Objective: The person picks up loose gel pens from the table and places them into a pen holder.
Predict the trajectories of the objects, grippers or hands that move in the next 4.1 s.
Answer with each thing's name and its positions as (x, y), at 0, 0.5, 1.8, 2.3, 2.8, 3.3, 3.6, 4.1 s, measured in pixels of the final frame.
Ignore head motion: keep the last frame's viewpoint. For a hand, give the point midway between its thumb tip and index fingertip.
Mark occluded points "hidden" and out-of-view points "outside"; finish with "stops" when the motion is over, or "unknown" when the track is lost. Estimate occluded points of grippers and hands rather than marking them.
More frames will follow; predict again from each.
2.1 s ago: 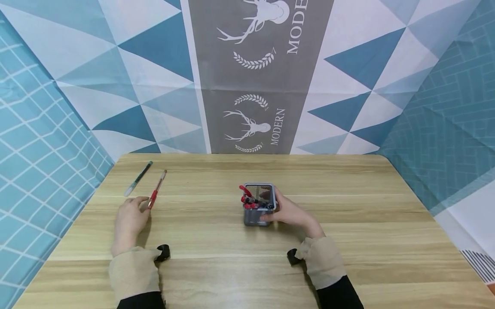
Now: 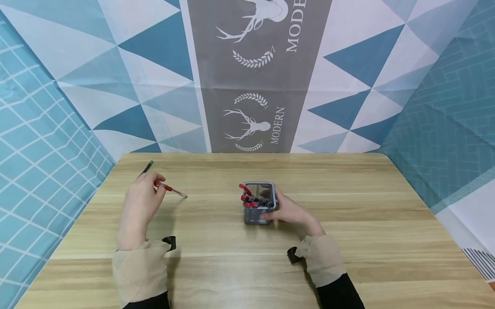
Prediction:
red gel pen: (171, 189) (182, 187) (246, 183) (258, 196) (260, 202) stops
left hand: (155, 184) (173, 172) (230, 176) (257, 194) (258, 205) (258, 208) (258, 207) (255, 196)

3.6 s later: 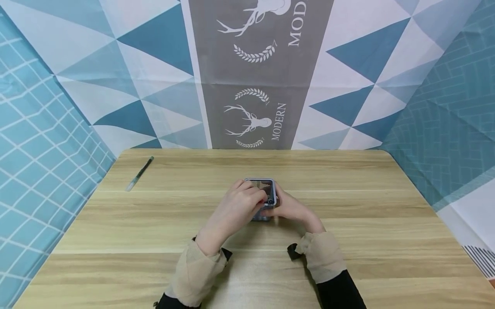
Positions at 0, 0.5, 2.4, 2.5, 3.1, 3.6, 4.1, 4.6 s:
green gel pen: (140, 173) (140, 173) (140, 173) (140, 174) (137, 173) (141, 166) stops
left hand: (259, 204) (256, 193) (122, 191) (121, 191) (118, 189) (121, 171) (125, 160) (124, 151)

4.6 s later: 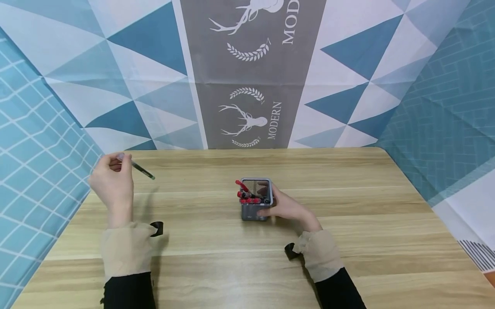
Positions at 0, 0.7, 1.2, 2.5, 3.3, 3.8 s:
green gel pen: (135, 165) (149, 162) (159, 159) (197, 164) (243, 186) hidden
left hand: (117, 153) (129, 152) (139, 151) (178, 157) (232, 181) (246, 196)

